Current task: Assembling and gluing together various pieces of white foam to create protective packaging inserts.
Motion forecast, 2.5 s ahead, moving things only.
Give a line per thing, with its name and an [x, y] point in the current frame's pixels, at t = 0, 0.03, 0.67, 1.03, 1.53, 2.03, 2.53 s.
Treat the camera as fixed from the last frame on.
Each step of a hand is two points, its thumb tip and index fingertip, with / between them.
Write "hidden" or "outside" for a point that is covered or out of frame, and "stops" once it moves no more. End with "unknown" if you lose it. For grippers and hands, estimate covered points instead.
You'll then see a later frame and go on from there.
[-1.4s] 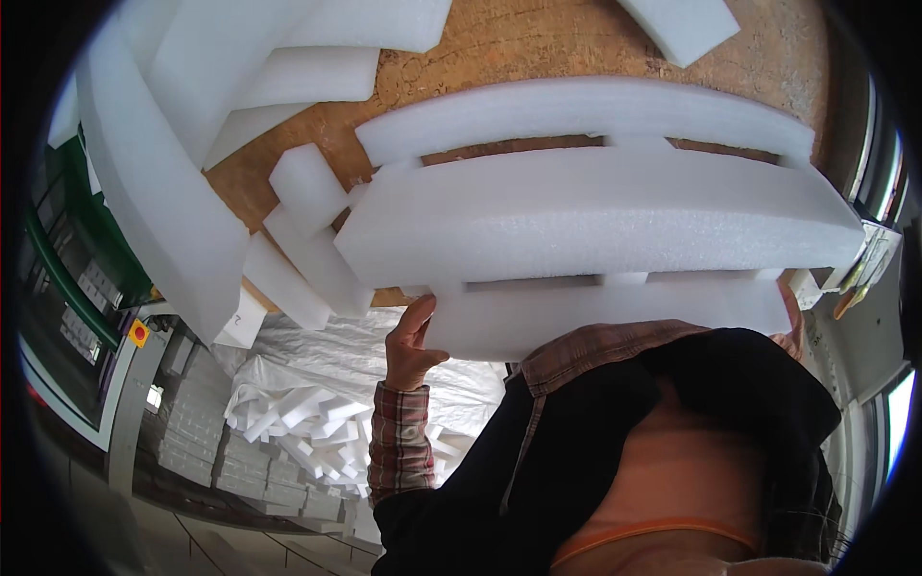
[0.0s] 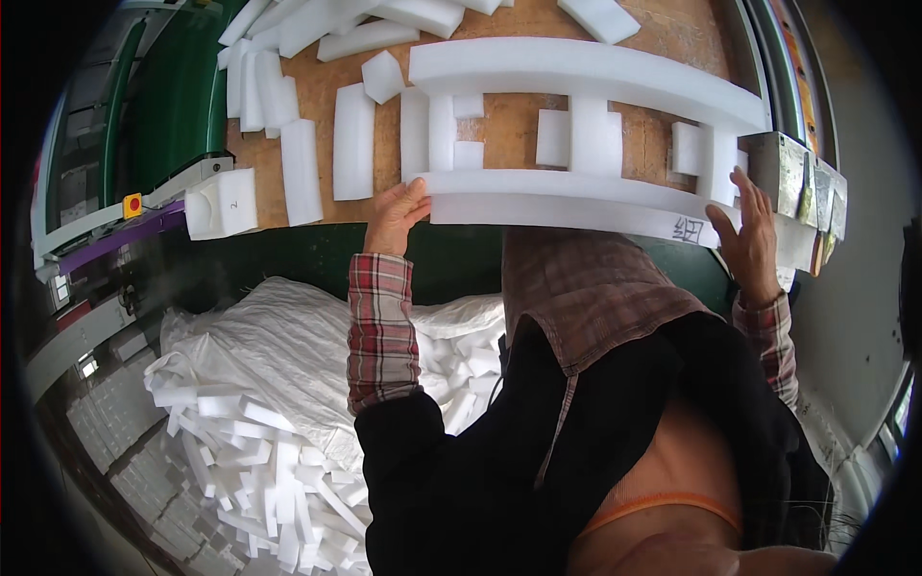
left hand: [420, 186]/[429, 188] [421, 186]/[430, 188] [426, 173]/[428, 169] [433, 182]/[433, 157] [434, 186]/[431, 165] [454, 90]/[443, 36] [476, 99]/[466, 66]
right hand: [719, 213]/[747, 186] [694, 208]/[720, 171] [609, 183]/[621, 168] [613, 186]/[625, 171] [608, 189]/[619, 162] [639, 85]/[645, 25] [612, 108]/[623, 75]

